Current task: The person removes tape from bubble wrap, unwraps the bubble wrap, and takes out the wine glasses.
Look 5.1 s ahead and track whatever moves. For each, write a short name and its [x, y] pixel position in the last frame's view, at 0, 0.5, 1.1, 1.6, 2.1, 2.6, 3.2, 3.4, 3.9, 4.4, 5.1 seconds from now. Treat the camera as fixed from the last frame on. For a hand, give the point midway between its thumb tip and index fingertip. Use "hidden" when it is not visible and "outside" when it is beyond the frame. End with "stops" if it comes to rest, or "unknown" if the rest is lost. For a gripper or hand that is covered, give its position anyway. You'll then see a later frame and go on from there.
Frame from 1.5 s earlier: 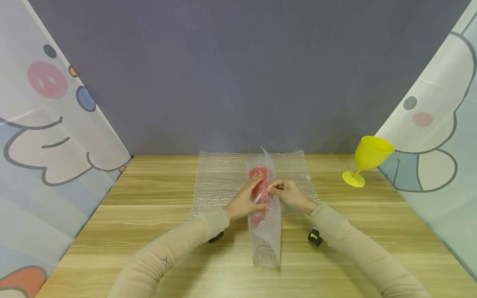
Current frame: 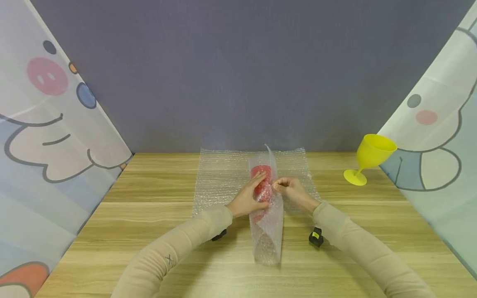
clear bubble wrap sheet: [266, 209] [266, 209] [262, 208] [263, 208] [266, 209] [269, 209] [275, 210] stops
right hand: [275, 189] [274, 189] [271, 188] [272, 187] [276, 189] [285, 191] [302, 198] [305, 200] [308, 204] [314, 203] [303, 181]

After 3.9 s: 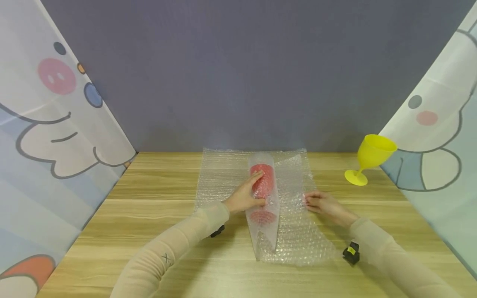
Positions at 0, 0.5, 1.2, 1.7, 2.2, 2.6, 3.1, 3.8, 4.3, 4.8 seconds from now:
left hand: [266, 189] [266, 189] [267, 189] [267, 189] [266, 189] [261, 188] [272, 221] [260, 229] [252, 226] [239, 226]
right hand: [309, 203] [314, 202] [303, 180] [289, 197] [290, 212] stops

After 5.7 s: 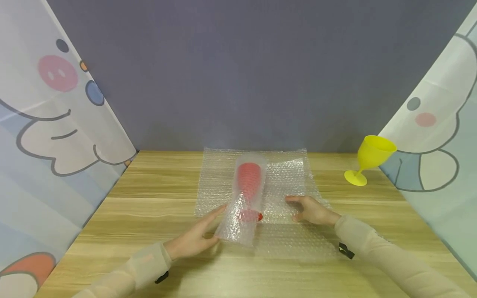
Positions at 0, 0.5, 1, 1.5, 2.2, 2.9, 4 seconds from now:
clear bubble wrap sheet: [268, 208] [266, 207] [265, 207] [263, 207] [266, 206] [265, 207] [258, 206]
left hand: [221, 225] [214, 223] [208, 216] [205, 219] [219, 215] [226, 219] [192, 219]

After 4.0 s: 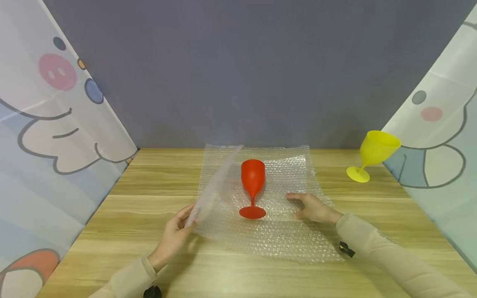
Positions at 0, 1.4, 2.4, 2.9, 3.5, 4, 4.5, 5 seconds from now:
left hand: [193, 218] [174, 225] [210, 209] stops

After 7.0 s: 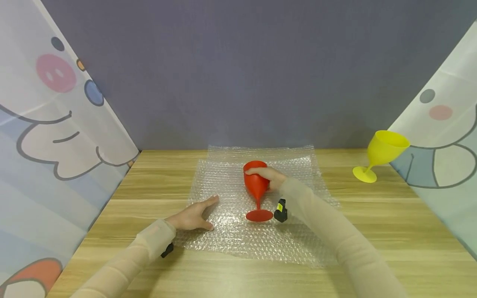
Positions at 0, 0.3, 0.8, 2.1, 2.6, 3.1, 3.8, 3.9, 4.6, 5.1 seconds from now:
red plastic wine glass: [257, 183] [258, 183] [260, 180] [272, 174] [282, 171] [294, 167] [317, 161] [321, 160] [341, 161] [348, 163]
right hand: [251, 175] [253, 174] [255, 170] [267, 162] [278, 159] [293, 154] [322, 148] [326, 147] [347, 148] [354, 150]

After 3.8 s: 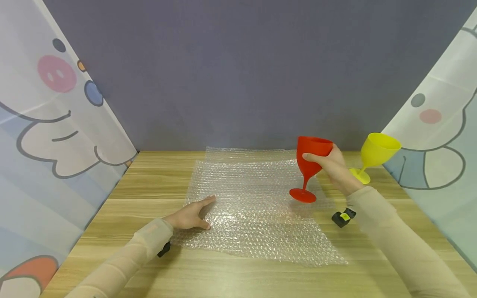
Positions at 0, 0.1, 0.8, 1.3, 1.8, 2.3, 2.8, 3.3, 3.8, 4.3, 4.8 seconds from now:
red plastic wine glass: [312, 161] [315, 161] [334, 161] [341, 163] [347, 161] [355, 164] [364, 165] [371, 169] [375, 171] [382, 171] [384, 171]
right hand: [316, 148] [319, 148] [340, 149] [346, 150] [354, 150] [364, 152] [375, 154] [383, 158] [387, 160] [395, 162] [398, 163]

